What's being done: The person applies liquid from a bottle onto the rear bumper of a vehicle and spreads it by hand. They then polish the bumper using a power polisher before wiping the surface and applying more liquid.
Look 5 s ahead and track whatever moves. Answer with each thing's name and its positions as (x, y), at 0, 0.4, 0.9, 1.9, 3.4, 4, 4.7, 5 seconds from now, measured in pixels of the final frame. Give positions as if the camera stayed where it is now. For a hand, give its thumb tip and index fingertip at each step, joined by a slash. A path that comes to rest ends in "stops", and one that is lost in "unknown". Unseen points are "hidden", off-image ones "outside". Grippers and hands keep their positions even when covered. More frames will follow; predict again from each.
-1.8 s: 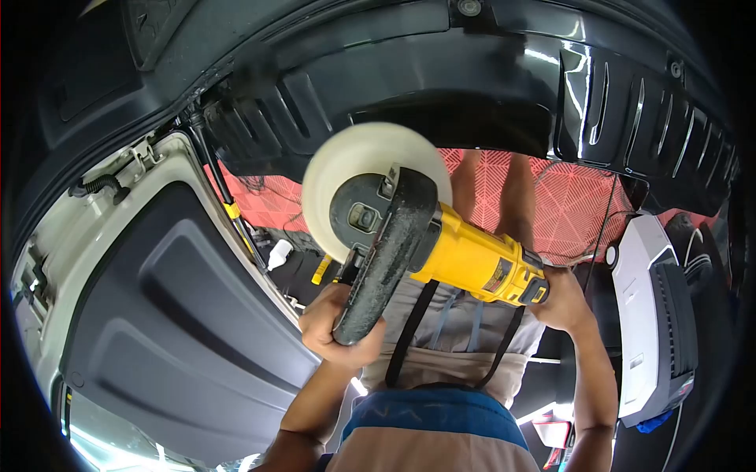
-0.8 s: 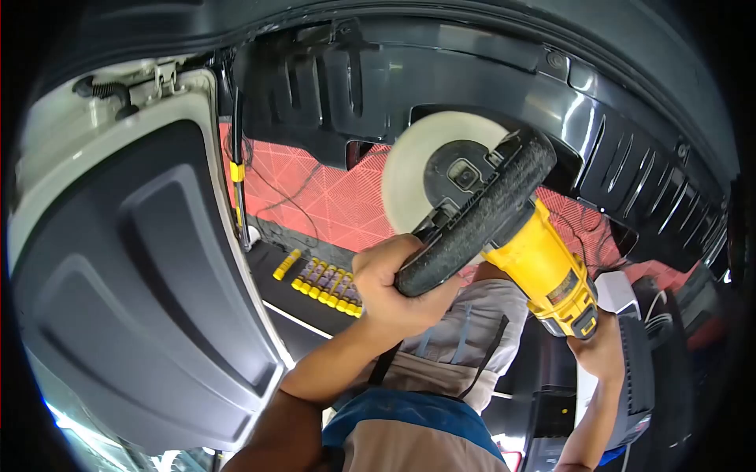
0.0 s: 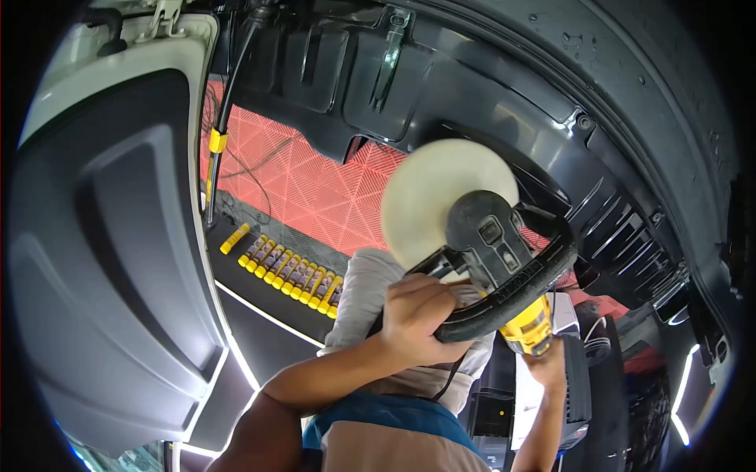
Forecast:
yellow power polisher with round cream pad: (491, 254) (430, 251) (426, 258) (488, 265) (439, 267) (424, 253) (419, 252) (435, 244)
left hand: (471, 315)/(451, 312) (440, 320)/(420, 331) (417, 326)/(405, 334) (443, 313)/(437, 307) (406, 335)/(389, 336) (385, 323)/(370, 325) (390, 318)/(376, 318) (407, 313)/(390, 313)
right hand: (522, 347)/(524, 333) (469, 324)/(476, 312) (460, 326)/(465, 309) (525, 346)/(533, 336) (559, 308)/(561, 288) (553, 291)/(556, 272) (549, 291)/(551, 270) (561, 291)/(561, 268)

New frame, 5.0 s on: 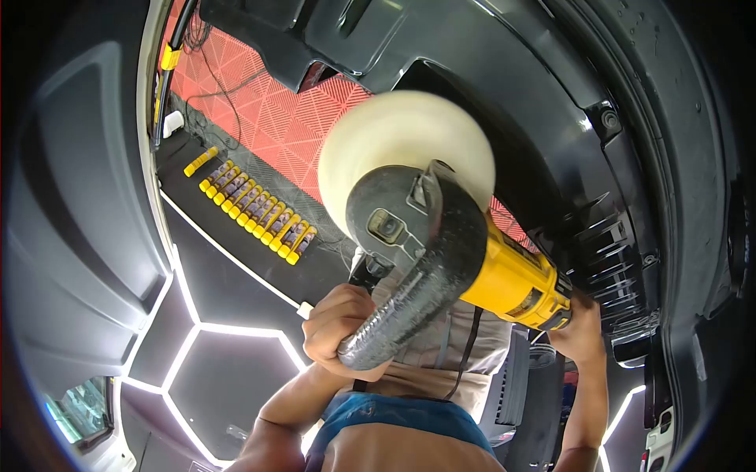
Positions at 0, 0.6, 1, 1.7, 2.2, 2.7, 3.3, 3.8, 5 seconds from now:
yellow power polisher with round cream pad: (435, 236) (426, 234) (396, 257) (394, 216) (389, 224) (374, 217) (381, 214) (399, 211) (454, 284)
left hand: (393, 327)/(372, 324) (369, 323)/(349, 324) (334, 326)/(333, 325) (358, 311)/(337, 310) (344, 301)/(330, 307) (313, 279)/(305, 275) (277, 249)/(284, 260) (303, 264)/(304, 280) (381, 308)/(386, 303)
right hand: (548, 315)/(556, 294) (541, 303)/(551, 286) (518, 318)/(527, 303) (418, 327)/(433, 304) (379, 315)/(392, 301) (368, 310)/(380, 291) (369, 301)/(381, 279) (373, 288)/(385, 265) (437, 357)/(448, 342)

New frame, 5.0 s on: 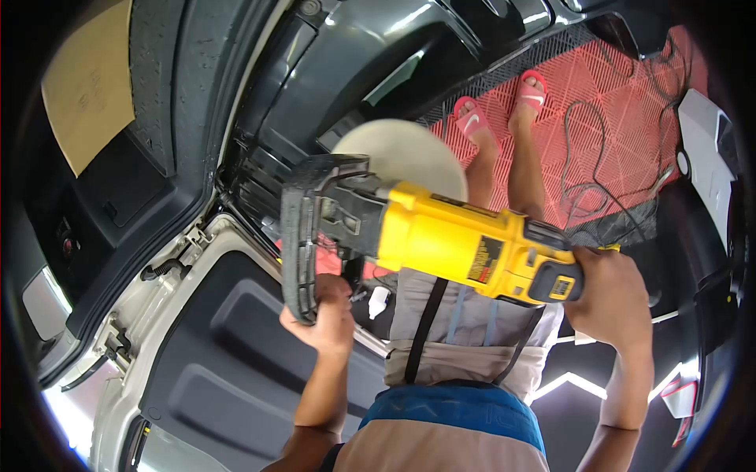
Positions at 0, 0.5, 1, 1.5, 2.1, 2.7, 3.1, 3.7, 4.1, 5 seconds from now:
yellow power polisher with round cream pad: (408, 230) (399, 260) (383, 250) (401, 223) (412, 215) (417, 204) (425, 200) (502, 187) (487, 178) (419, 182)
left hand: (329, 292)/(333, 288) (328, 319)/(335, 314) (309, 313)/(313, 325) (316, 288)/(320, 290) (330, 274)/(324, 255) (342, 258)/(326, 248) (351, 259)/(332, 267) (399, 259)/(377, 259) (369, 248)/(352, 247) (343, 268)/(320, 256)
right hand: (574, 297)/(575, 267) (547, 312)/(545, 282) (528, 313)/(528, 273) (544, 304)/(546, 267) (557, 310)/(564, 275) (562, 315)/(571, 288) (554, 316)/(567, 300) (596, 336)/(604, 317) (592, 350)/(603, 333) (620, 303)/(633, 277)

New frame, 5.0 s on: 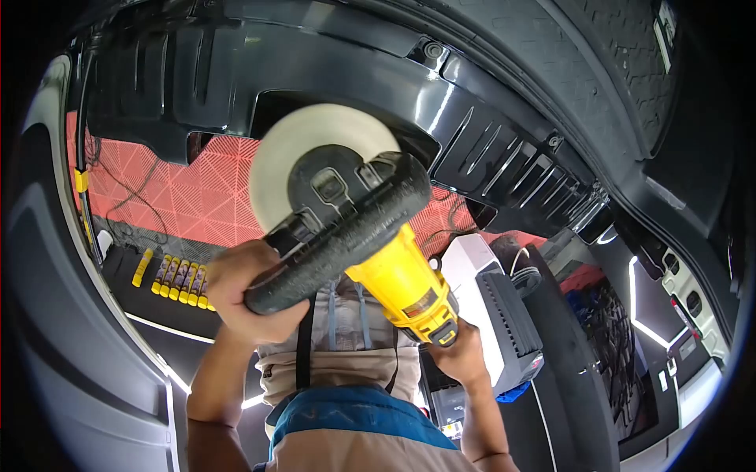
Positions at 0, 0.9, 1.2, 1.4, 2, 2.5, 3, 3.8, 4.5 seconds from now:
yellow power polisher with round cream pad: (357, 227) (323, 236) (366, 239) (370, 237) (390, 249) (440, 247) (416, 229) (410, 228) (405, 214)
left hand: (300, 283)/(287, 264) (275, 296)/(263, 294) (329, 291)/(316, 287) (337, 281)/(315, 283) (339, 290)/(329, 273) (386, 291)/(367, 283) (363, 275)/(330, 272) (384, 275)/(354, 267) (394, 272)/(366, 245)
right hand: (433, 342)/(442, 331) (411, 323)/(420, 304) (417, 340)/(427, 328) (411, 340)/(421, 329) (435, 360)/(446, 354) (498, 371)/(499, 359) (480, 355)/(484, 353) (457, 357)/(462, 353) (453, 355)/(455, 353)

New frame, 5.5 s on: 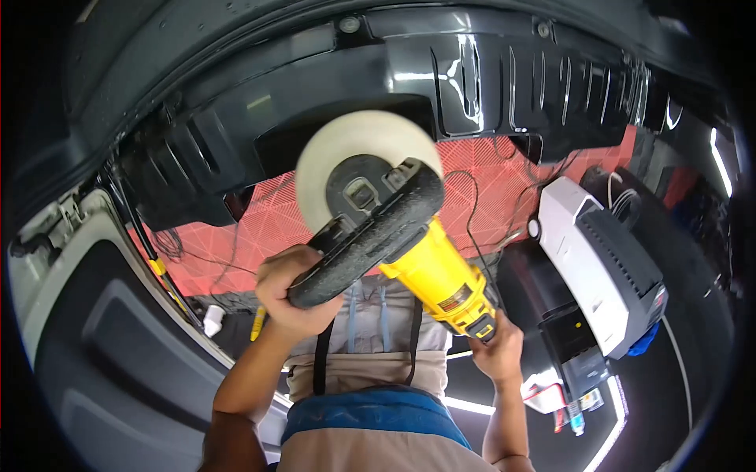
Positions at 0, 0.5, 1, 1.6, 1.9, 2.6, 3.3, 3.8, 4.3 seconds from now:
yellow power polisher with round cream pad: (392, 227) (390, 226) (378, 240) (409, 251) (441, 286) (331, 269) (342, 255) (398, 249) (393, 243)
left hand: (339, 278)/(318, 269) (330, 272)/(319, 270) (311, 274)/(299, 271) (376, 305)/(361, 294) (433, 331)/(421, 329) (287, 328)/(284, 327) (316, 316)/(303, 316) (364, 304)/(348, 300) (337, 288)/(334, 286)
right hand: (474, 333)/(487, 324) (447, 336)/(461, 314) (434, 336)/(449, 317) (454, 345)/(467, 329) (451, 364)/(458, 350) (404, 328)/(412, 306) (415, 313)/(423, 296) (452, 317)/(464, 304) (450, 329)/(465, 308)

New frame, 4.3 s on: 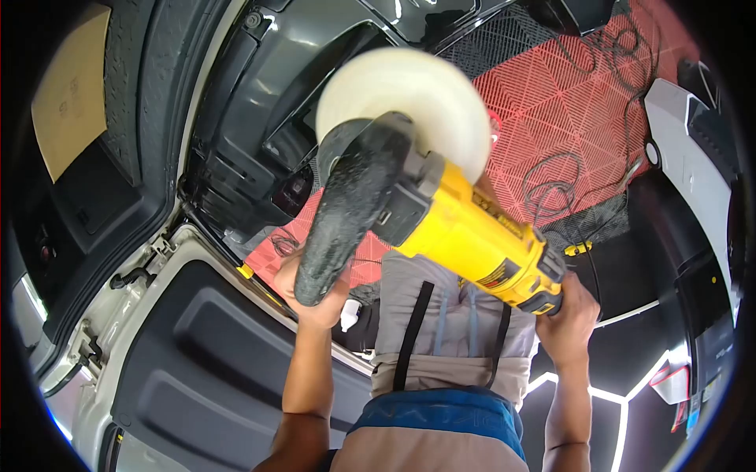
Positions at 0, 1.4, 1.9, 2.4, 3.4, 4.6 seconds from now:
yellow power polisher with round cream pad: (416, 198) (535, 253) (649, 279) (593, 143) (590, 88) (587, 89)
left hand: (339, 263)/(331, 262) (481, 361)/(472, 343) (582, 370)/(589, 357) (500, 172)/(503, 158) (437, 114)/(439, 117) (388, 87)/(421, 92)
right hand: (537, 305)/(552, 274) (540, 357)/(555, 330) (602, 309)/(604, 274) (585, 149)/(584, 141) (552, 90)/(574, 101) (552, 92)/(574, 105)

